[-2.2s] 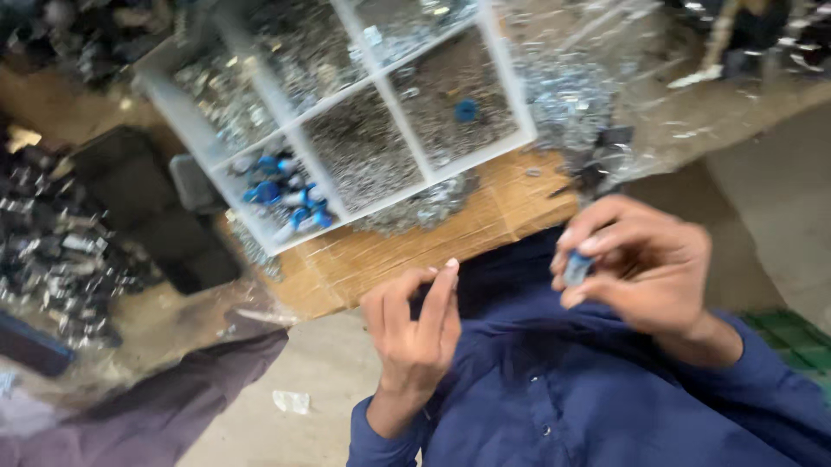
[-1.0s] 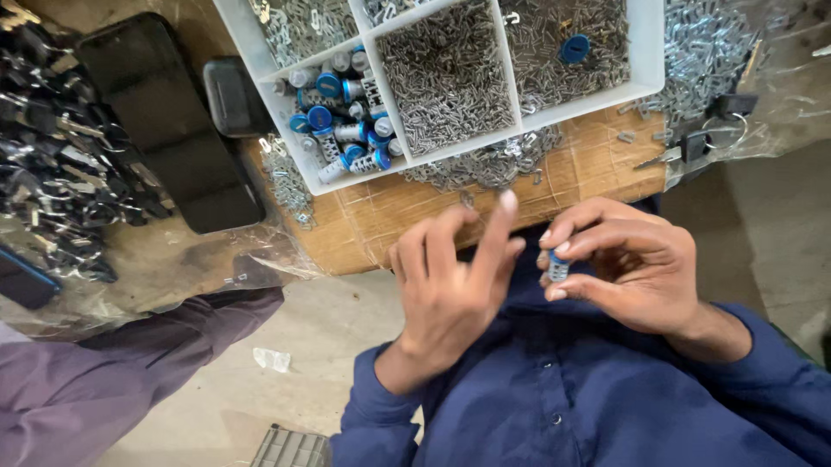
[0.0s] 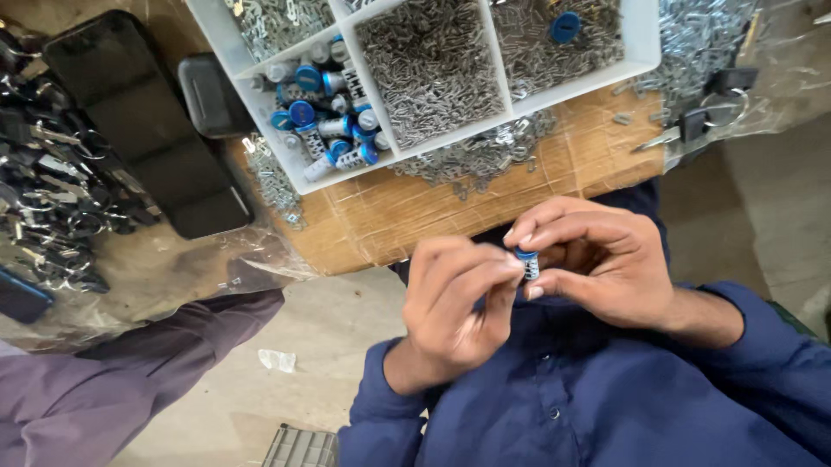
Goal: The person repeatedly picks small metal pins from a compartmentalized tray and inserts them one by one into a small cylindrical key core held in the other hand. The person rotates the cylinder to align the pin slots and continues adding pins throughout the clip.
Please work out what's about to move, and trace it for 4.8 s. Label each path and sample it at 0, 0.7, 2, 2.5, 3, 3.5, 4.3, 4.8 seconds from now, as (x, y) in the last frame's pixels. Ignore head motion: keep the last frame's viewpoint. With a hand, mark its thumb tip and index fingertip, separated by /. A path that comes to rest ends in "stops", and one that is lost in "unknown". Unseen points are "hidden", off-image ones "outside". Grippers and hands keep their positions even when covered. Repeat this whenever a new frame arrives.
blue-capped lock cylinder: (528, 265) (546, 272) (549, 283) (567, 252) (554, 256) (553, 266) (608, 237) (603, 240)
left hand: (506, 269)/(507, 265) (479, 237)/(474, 214) (539, 283)/(535, 263) (519, 248)/(521, 242) (538, 267)/(554, 255) (544, 264)/(560, 252) (569, 188)/(587, 159) (537, 215)/(571, 182)
right hand: (535, 277)/(529, 244) (552, 288)/(546, 254) (558, 299)/(549, 264) (573, 276)/(571, 234) (558, 279)/(556, 237) (563, 281)/(558, 246) (603, 256)/(614, 215) (598, 256)/(607, 214)

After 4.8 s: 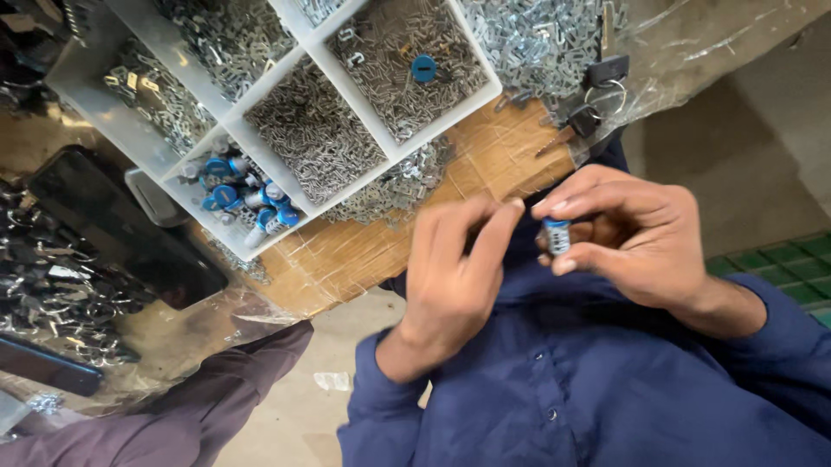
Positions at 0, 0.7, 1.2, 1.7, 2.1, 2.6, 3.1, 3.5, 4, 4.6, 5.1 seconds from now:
blue-capped lock cylinder: (558, 236) (497, 295) (512, 285) (506, 263) (511, 282) (549, 240) (538, 240) (495, 259) (490, 272) (501, 266) (497, 252)
left hand: (484, 228)/(499, 194) (473, 323)/(474, 302) (437, 252)/(428, 243) (481, 279)/(474, 279) (506, 291)/(498, 280) (532, 226)/(514, 184) (449, 227)/(450, 218) (435, 300)/(427, 302) (481, 284)/(477, 284) (488, 264)/(486, 261) (482, 277)/(489, 272)
right hand: (559, 253)/(554, 210) (505, 306)/(488, 281) (523, 292)/(504, 266) (518, 282)/(502, 244) (523, 294)/(503, 267) (555, 266)/(546, 222) (545, 261)/(537, 216) (506, 281)/(491, 241) (502, 288)/(488, 254) (515, 279)/(505, 244) (508, 275)/(494, 235)

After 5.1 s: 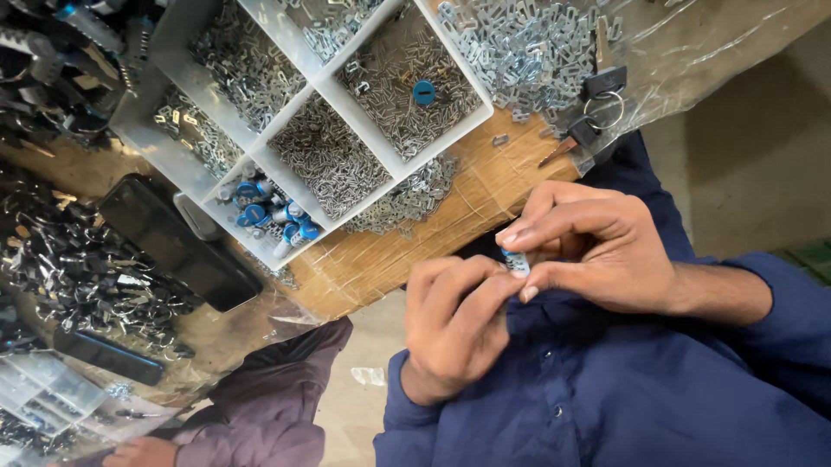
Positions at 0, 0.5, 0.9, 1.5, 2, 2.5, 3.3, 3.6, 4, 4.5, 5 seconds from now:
blue-capped lock cylinder: (515, 261) (744, 169) (644, 210) (506, 299) hidden hidden hidden hidden hidden hidden hidden
blue-capped lock cylinder: hidden hidden hidden hidden hidden hidden hidden (325, 190) (288, 159) (292, 191) (303, 192)
black-headed keys on a ring: (595, 113) (595, 113) (384, 305) (449, 339) hidden hidden hidden hidden hidden hidden hidden
left hand: (501, 286)/(508, 283) (616, 203)/(606, 172) (468, 292)/(400, 263) (481, 313)/(461, 311) (292, 333)/(239, 321) (315, 246)/(281, 219) (241, 259)/(222, 256) (303, 233)/(269, 231) (303, 188)/(283, 184) (290, 212)/(261, 217) (291, 211)/(268, 234)
right hand: (528, 283)/(512, 245) (740, 189)/(751, 155) (660, 186)/(660, 175) (528, 281)/(506, 289) (496, 329)/(453, 271) (313, 233)/(258, 208) (315, 199)/(271, 157) (324, 163)/(285, 145) (304, 148)/(271, 132) (312, 202)/(269, 170) (321, 201)/(293, 174)

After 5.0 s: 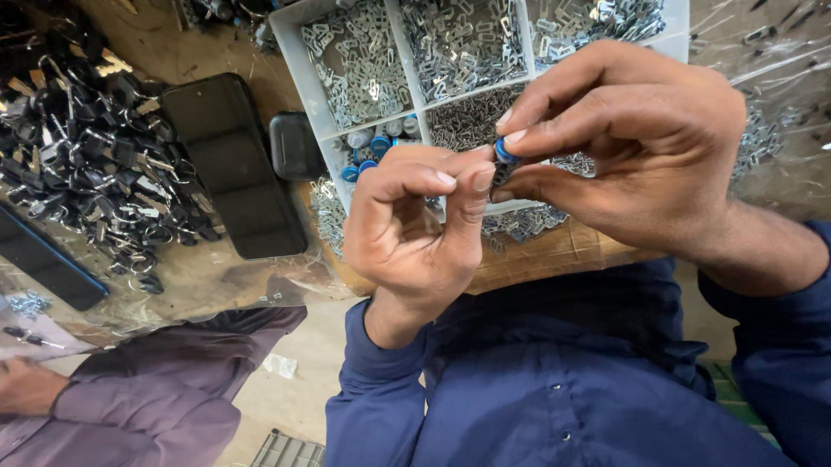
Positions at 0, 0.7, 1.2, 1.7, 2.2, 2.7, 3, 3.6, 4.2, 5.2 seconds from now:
blue-capped lock cylinder: (504, 160) (510, 116) (507, 121) (500, 130) (497, 135) (508, 122) (506, 140) stops
left hand: (480, 171)/(443, 182) (489, 150)/(481, 136) (486, 158)/(487, 121) (482, 145)/(472, 142) (487, 150)/(473, 139) (488, 149)/(472, 143) (494, 153)/(476, 148) (480, 159)/(456, 155) (473, 164)/(448, 166) (472, 160)/(450, 152)
right hand: (507, 175)/(519, 140) (514, 134)/(521, 82) (516, 132)/(524, 92) (514, 137)/(519, 100) (520, 140)/(520, 115) (519, 128)/(524, 92) (514, 142)/(521, 111) (510, 143)/(516, 112) (507, 151)/(509, 125) (520, 149)/(531, 121)

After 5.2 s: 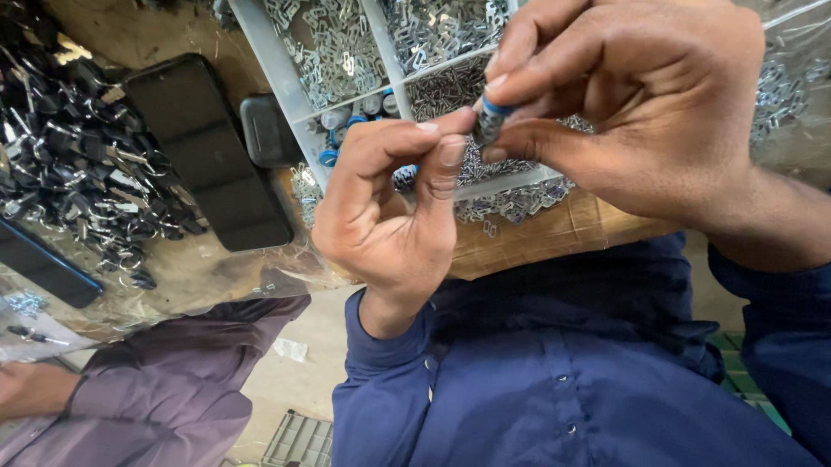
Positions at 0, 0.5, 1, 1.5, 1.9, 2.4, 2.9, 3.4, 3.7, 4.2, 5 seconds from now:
blue-capped lock cylinder: (490, 119) (486, 129) (485, 113) (491, 123) (490, 108) (492, 145) (503, 85) (497, 124) (494, 133) (518, 77) (703, 313)
left hand: (455, 139)/(430, 131) (468, 136)/(430, 124) (460, 133)/(438, 131) (454, 142)/(427, 138) (447, 144)/(412, 139) (480, 156)/(425, 150) (475, 127)/(456, 115) (464, 145)/(425, 152) (472, 144)/(429, 150) (488, 137)/(459, 133) unknown
right hand: (508, 124)/(519, 92) (506, 126)/(504, 105) (503, 121)/(508, 79) (502, 133)/(520, 90) (501, 128)/(508, 71) (502, 145)/(511, 122) (521, 109)/(523, 60) (522, 128)/(523, 99) (511, 136)/(513, 112) (518, 82)/(512, 17) (704, 331)/(721, 301)

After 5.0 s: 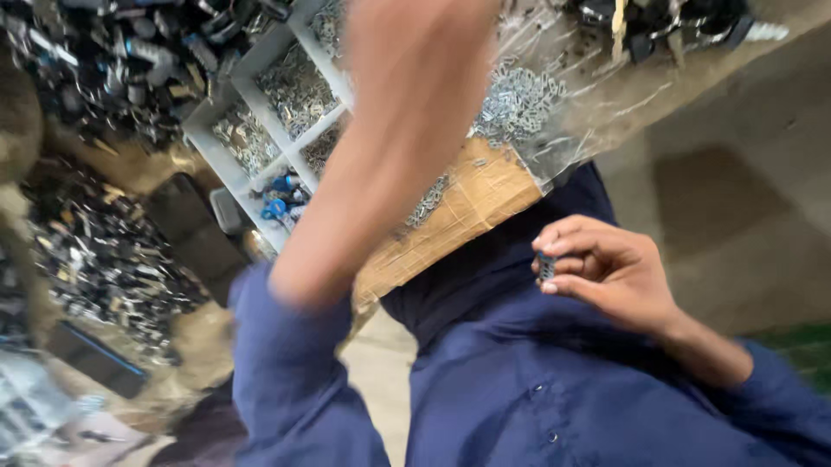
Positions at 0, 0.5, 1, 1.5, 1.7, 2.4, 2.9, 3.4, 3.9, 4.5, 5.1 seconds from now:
blue-capped lock cylinder: (545, 265) (653, 209) (540, 131) (522, 223) (447, 292) (415, 302) (436, 328) (432, 308) (416, 304) (414, 323) (419, 318)
black-headed keys on a ring: hidden (571, 214) (510, 182) (482, 196) stops
right hand: (556, 280)/(551, 250) (626, 226)/(650, 187) (527, 154)/(555, 117) (516, 246)/(529, 202) (455, 305)/(444, 275) (423, 315)/(406, 287) (444, 336)/(426, 311) (445, 319)/(428, 295) (435, 324)/(419, 302) (429, 332)/(407, 313) (430, 330)/(411, 306)

